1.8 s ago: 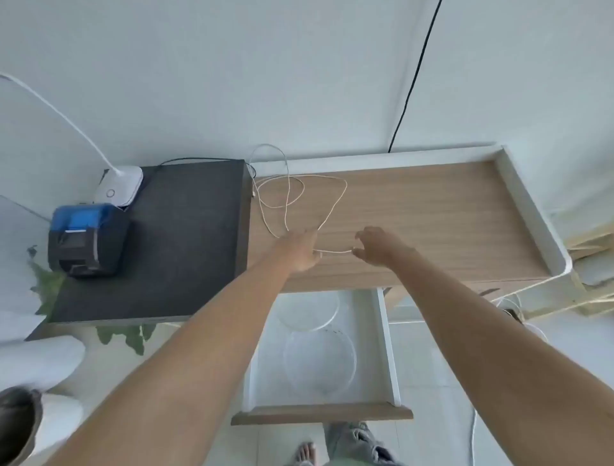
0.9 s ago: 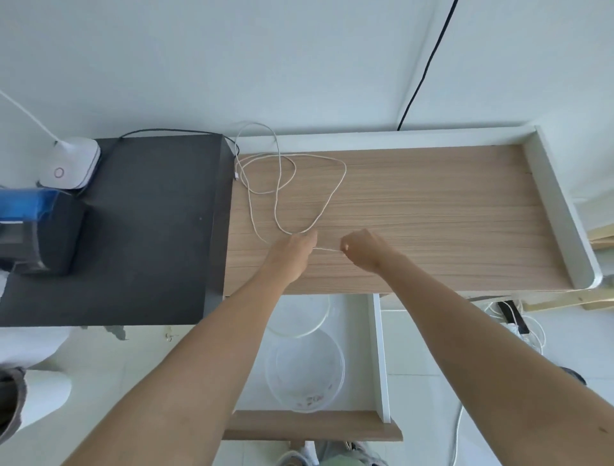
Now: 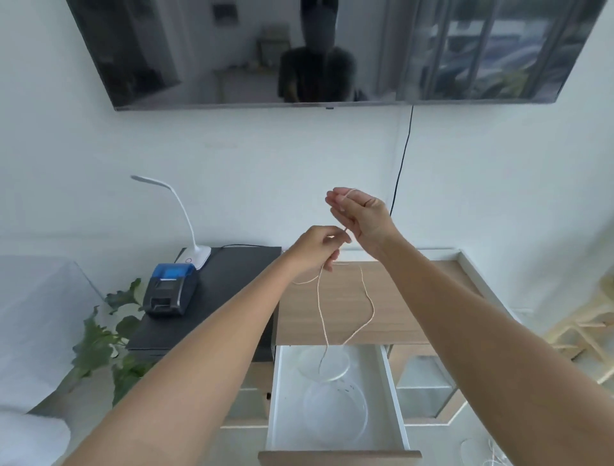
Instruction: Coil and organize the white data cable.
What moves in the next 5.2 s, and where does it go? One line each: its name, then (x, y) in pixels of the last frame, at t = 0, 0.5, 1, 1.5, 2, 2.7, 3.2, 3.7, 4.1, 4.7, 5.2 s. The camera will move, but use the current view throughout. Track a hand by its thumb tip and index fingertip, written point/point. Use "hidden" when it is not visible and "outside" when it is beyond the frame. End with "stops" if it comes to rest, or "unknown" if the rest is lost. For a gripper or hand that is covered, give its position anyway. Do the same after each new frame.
white data cable: (331, 274) (311, 250) (329, 241) (340, 249) (351, 225) (352, 234) (361, 216) (371, 190) (365, 215) (362, 178) (367, 204)
left hand: (341, 236)/(347, 250) (337, 196)/(332, 199) (355, 180)/(358, 184) (366, 213)/(371, 227) (368, 174)/(369, 180) (375, 212)/(377, 227) (353, 181)/(353, 190) (369, 223)/(376, 237) (355, 179)/(357, 189) (366, 199)/(365, 224) (371, 175)/(362, 185)
right hand: (336, 204)/(332, 203) (345, 202)/(329, 211) (361, 202)/(347, 202) (375, 190)/(369, 199) (375, 192)/(355, 200) (382, 195)/(374, 215) (364, 203)/(345, 207) (371, 175)/(355, 174) (368, 194)/(345, 210) (369, 156)/(348, 156) (377, 170)/(347, 203)

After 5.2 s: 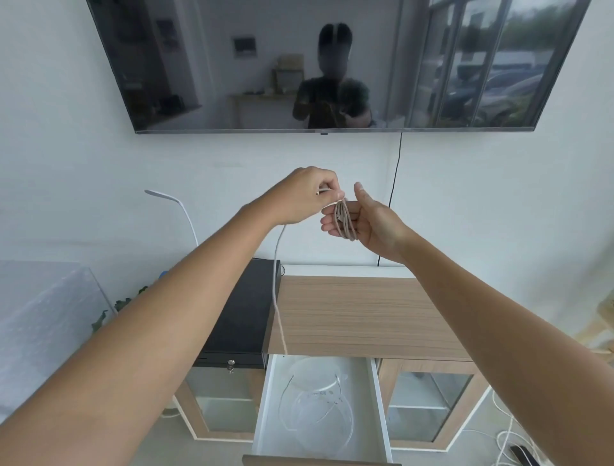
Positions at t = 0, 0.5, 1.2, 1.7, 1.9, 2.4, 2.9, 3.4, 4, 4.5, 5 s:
white data cable: (343, 219) (341, 214) (343, 226) (346, 225) (343, 216) (345, 229) (336, 229) (348, 226) (343, 238) (345, 218) (339, 242)
left hand: (341, 193)/(334, 202) (312, 211)/(329, 216) (343, 208)/(335, 218) (338, 194)/(341, 199) (326, 213)/(335, 218) (332, 219)/(335, 233) (321, 207)/(325, 217) (340, 243)/(333, 256) (335, 205)/(335, 210) (341, 245)/(346, 261) (332, 215)/(327, 221)
right hand: (348, 189)/(323, 217) (338, 195)/(319, 202) (348, 202)/(322, 214) (340, 214)/(322, 217) (337, 204)/(320, 204) (343, 205)/(321, 223) (332, 211)/(311, 223) (347, 208)/(327, 220) (335, 225)/(320, 231) (341, 204)/(325, 203) (330, 230)/(316, 241)

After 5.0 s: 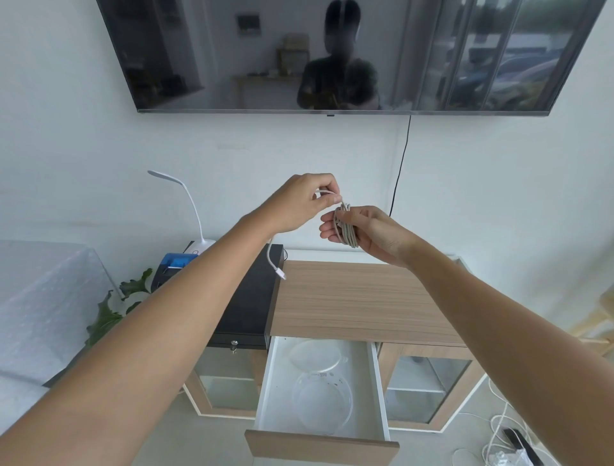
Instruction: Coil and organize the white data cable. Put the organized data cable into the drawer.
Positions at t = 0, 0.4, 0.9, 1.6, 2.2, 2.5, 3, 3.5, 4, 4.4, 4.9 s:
white data cable: (345, 225) (340, 214) (343, 235) (345, 239) (320, 252) (309, 265) (302, 273) (307, 272) (327, 285) (325, 304) (322, 345)
left hand: (338, 196)/(334, 203) (317, 213)/(328, 220) (338, 239)/(337, 250) (334, 224)/(337, 226) (313, 238)/(322, 238) (309, 260)/(312, 254) (316, 275)/(313, 266) (321, 288)/(317, 282) (325, 318)/(324, 310) (318, 349)/(324, 343) (316, 394)/(317, 393)
right hand: (337, 212)/(322, 223) (335, 197)/(315, 206) (346, 211)/(342, 243) (345, 212)/(362, 237) (325, 223)/(318, 246) (324, 260)/(318, 265) (317, 270)/(314, 274) (322, 288)/(316, 290) (325, 312)/(324, 316) (327, 342)/(327, 345) (335, 389)/(330, 392)

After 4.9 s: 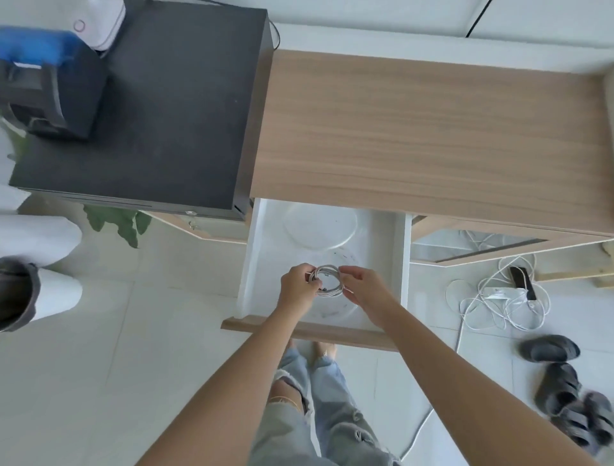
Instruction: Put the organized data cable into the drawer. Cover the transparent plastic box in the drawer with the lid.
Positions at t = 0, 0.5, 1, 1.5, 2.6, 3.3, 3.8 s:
white data cable: (328, 281) (324, 273) (322, 269) (322, 269) (322, 269) (322, 269) hidden
round transparent plastic lid: (321, 225) (321, 225) (321, 225) (322, 228) (326, 263) stops
left hand: (317, 283)/(318, 280) (308, 276)/(309, 275) (298, 259)/(301, 259) (291, 229)/(277, 213) (293, 266)/(284, 246) (304, 269)/(292, 239) (316, 301)/(333, 265)
right hand: (343, 280)/(337, 279) (339, 287)/(326, 285) (372, 253)/(360, 246) (351, 229)/(356, 215) (356, 273)/(367, 245) (354, 270)/(369, 241) (340, 262)/(352, 232)

